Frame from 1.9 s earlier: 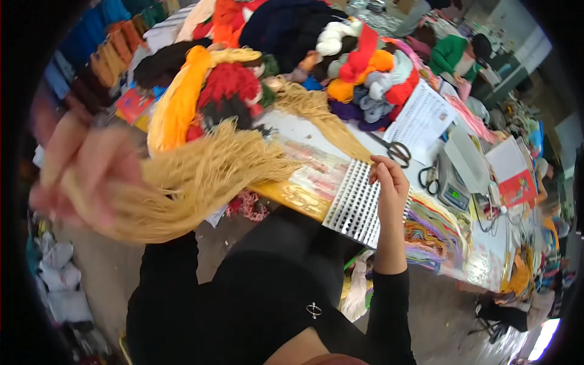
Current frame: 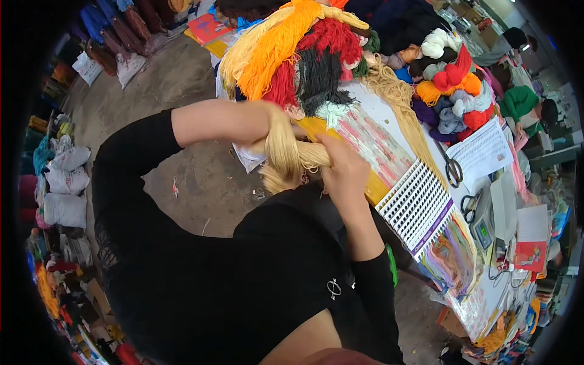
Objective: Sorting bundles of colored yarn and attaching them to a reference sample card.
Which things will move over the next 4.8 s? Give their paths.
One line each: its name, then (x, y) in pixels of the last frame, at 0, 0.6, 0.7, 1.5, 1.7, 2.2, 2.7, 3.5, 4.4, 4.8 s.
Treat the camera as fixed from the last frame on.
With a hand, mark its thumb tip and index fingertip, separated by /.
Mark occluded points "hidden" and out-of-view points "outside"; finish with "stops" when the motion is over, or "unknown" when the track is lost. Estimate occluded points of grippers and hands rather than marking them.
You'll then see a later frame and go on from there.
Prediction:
beige yarn skein: (287, 155) (297, 142) (294, 132) (391, 207) (450, 265) (420, 338) (363, 288) stops
bright orange yarn skein: (274, 47) (274, 47) (274, 47) (274, 47) (274, 47) (274, 47) (274, 47) (277, 35) (334, 117) (322, 145)
left hand: (266, 156)/(295, 135) (277, 149)/(268, 146) (267, 129)/(261, 125) (391, 158)/(405, 148) (416, 170)/(453, 153) (427, 177)/(443, 176) (401, 161)/(410, 160) (315, 2)/(305, 5) (286, 130)/(301, 115) (304, 148)/(324, 116)
right hand: (329, 157)/(323, 139) (335, 140)/(336, 133) (341, 141)/(341, 133) (428, 216)/(383, 181) (478, 296)/(459, 238) (424, 351)/(430, 343) (393, 298)/(396, 305) (376, 258)/(377, 256) (356, 153)/(378, 122) (327, 148)/(347, 120)

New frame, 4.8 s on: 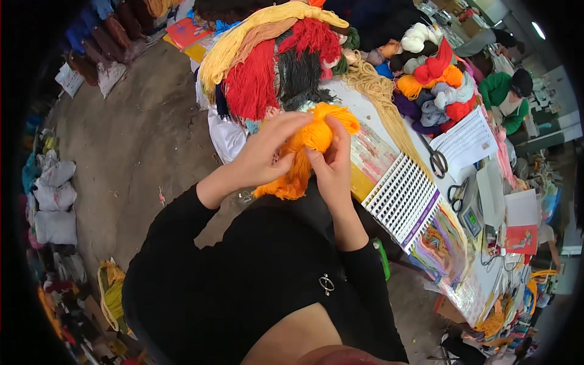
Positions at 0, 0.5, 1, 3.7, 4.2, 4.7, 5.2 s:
bright orange yarn skein: (306, 146) (295, 146) (295, 155) (372, 118) (366, 134) stops
left hand: (288, 150)/(306, 118) (279, 151)/(298, 121) (288, 145)/(291, 135) (397, 114)/(404, 127) (399, 165)/(406, 175) stops
right hand: (311, 149)/(329, 120) (300, 158)/(309, 140) (318, 156)/(321, 148) (397, 180)/(396, 175) (396, 178)/(392, 177) (397, 181)/(394, 180) (407, 186)/(402, 186)

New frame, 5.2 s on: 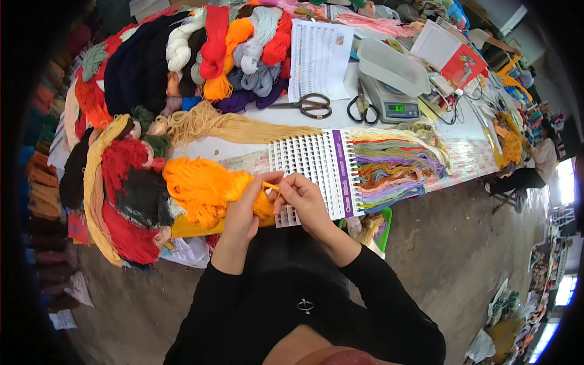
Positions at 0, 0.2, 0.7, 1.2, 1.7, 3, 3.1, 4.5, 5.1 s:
bright orange yarn skein: (212, 190) (211, 187) (208, 190) (164, 190) (208, 177) (191, 162) (191, 163) (203, 172) (213, 162)
left hand: (257, 177)/(278, 176) (253, 171)/(273, 169) (249, 174)/(267, 176) (101, 175)/(106, 163) (258, 144)/(266, 148) (172, 108)/(177, 107) (165, 108)/(170, 109) (249, 140)/(259, 145) (281, 139)/(283, 149)
right hand: (284, 185)/(280, 190) (291, 181)/(289, 186) (288, 177)/(285, 179) (476, 133)/(473, 131) (282, 142)/(285, 149) (281, 137)/(279, 144) (280, 137)/(279, 144) (311, 132)/(311, 131) (286, 139)/(288, 144)

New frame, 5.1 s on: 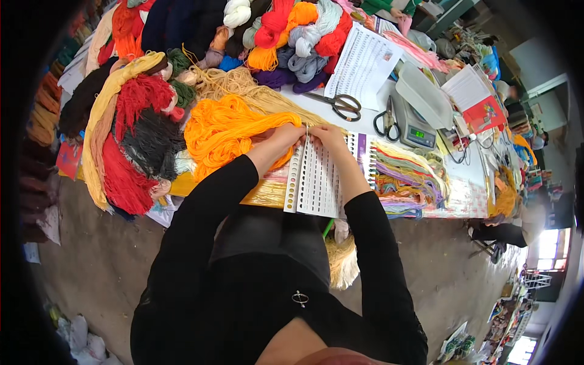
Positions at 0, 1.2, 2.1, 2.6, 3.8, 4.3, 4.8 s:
bright orange yarn skein: (233, 130) (217, 122) (202, 140) (200, 143) (196, 136) (227, 140) (227, 136)
left hand: (306, 128)/(306, 138) (271, 108)/(280, 111) (242, 125)/(262, 125) (233, 126)/(252, 124) (213, 93)/(232, 80) (311, 129)/(310, 136) (306, 128)/(305, 135)
right hand: (312, 129)/(311, 135) (310, 131)/(308, 138) (256, 141)/(253, 140) (263, 137)/(259, 144) (449, 133)/(447, 128) (319, 132)/(318, 138) (313, 132)/(312, 135)

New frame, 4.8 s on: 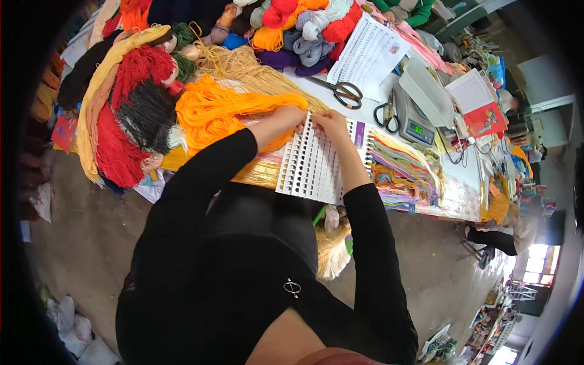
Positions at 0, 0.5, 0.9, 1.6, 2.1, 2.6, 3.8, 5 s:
bright orange yarn skein: (228, 114) (227, 111) (204, 100) (182, 111) (183, 127) (200, 123) (233, 114) (193, 80)
left hand: (308, 112)/(306, 120) (306, 109)/(303, 115) (200, 35)/(205, 39) (146, 67)/(164, 50) (210, 103)/(237, 102) (225, 103)/(254, 105) (320, 117)/(322, 122) outside
right hand: (315, 117)/(314, 120) (319, 115)/(316, 123) (325, 114)/(320, 117) (339, 135)/(342, 133) (231, 127)/(227, 121) (259, 125)/(255, 130) (326, 117)/(325, 121) (323, 119)/(319, 125)

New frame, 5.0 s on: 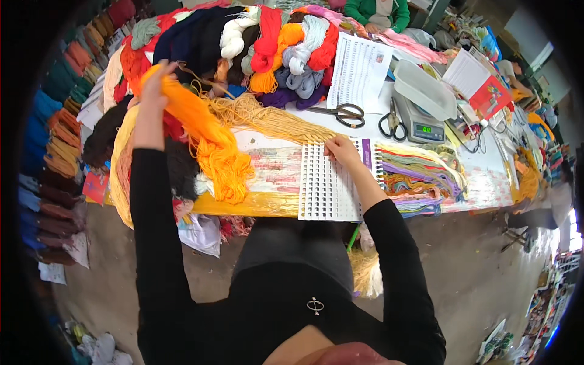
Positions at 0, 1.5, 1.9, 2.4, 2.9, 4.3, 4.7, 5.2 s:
bright orange yarn skein: (203, 132) (248, 163) (219, 157) (249, 160) (248, 153) (241, 146) (258, 158) (260, 156)
left hand: (167, 61)/(171, 63) (286, 138)/(306, 142) (161, 125)/(177, 106) (318, 137)/(323, 145) (324, 141)/(325, 150) (247, 101)/(256, 103) (317, 140)/(335, 141) (318, 141)/(338, 143)
right hand: (328, 143)/(327, 149) (322, 158)/(317, 158) (507, 156)/(505, 154) (334, 143)/(335, 148) (330, 141)/(330, 146) (338, 138)/(334, 142) (329, 155)/(325, 158) (332, 154)/(328, 156)

